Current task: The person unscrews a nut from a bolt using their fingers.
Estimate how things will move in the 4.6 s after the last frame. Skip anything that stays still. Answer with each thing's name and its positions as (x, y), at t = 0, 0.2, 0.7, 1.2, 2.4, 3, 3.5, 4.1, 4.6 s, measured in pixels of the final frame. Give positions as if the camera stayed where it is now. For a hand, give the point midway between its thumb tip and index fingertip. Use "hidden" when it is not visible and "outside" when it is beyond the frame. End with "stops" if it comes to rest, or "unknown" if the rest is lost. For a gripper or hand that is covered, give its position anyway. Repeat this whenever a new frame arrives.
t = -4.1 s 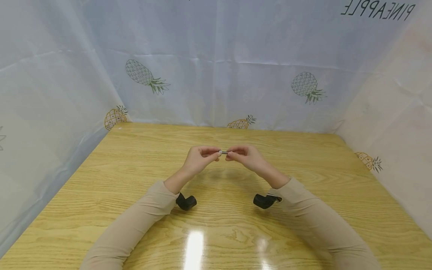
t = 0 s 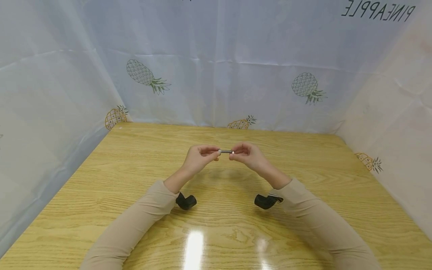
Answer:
silver metal bolt: (225, 151) (225, 152) (224, 154) (220, 157) (215, 161) (212, 166) (211, 168) stops
small silver hex nut: (233, 152) (234, 152) (234, 155) (239, 160) (251, 165) (253, 167) (253, 169) stops
left hand: (219, 151) (219, 152) (219, 155) (216, 157) (210, 162) (207, 166) (206, 168) stops
right hand: (230, 155) (230, 155) (233, 156) (238, 159) (251, 165) (254, 168) (253, 171) stops

